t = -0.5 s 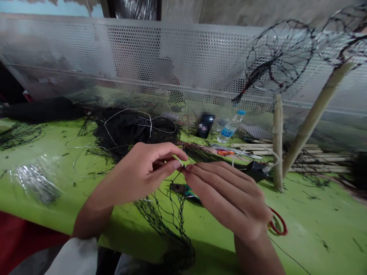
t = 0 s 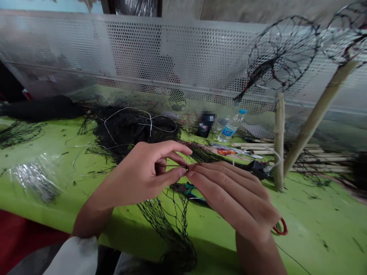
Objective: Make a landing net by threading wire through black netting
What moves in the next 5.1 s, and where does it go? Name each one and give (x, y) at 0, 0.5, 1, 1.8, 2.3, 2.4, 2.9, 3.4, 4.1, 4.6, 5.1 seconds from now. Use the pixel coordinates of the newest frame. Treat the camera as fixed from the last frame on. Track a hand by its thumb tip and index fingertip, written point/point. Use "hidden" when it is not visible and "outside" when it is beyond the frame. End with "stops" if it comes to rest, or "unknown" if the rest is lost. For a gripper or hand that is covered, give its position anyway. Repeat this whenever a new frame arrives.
black netting piece: (172, 225) (173, 227) (172, 226) (180, 220) (186, 219) (187, 217) (186, 213) (187, 215) (188, 220) (187, 220) (184, 216)
thin metal wire: (175, 166) (173, 165) (172, 164) (177, 161) (181, 161) (182, 160) (181, 155) (184, 160) (184, 166) (183, 160) (177, 160)
left hand: (185, 169)/(191, 154) (186, 173)/(191, 168) (182, 169)/(186, 169) (183, 161)/(183, 167) (187, 160)/(187, 165) (189, 162)/(191, 161) (193, 157)/(193, 154) (188, 162)/(199, 159) (192, 165)/(197, 170) (187, 162)/(186, 162) (194, 164)/(193, 166)
right hand: (196, 183)/(189, 178) (196, 185)/(189, 179) (197, 178)/(189, 176) (194, 158)/(194, 162) (198, 155)/(197, 160) (200, 155)/(198, 159) (197, 157)/(196, 160) (196, 163)/(197, 167) (202, 163)/(204, 168) (199, 167)/(196, 169) (200, 170)/(192, 170)

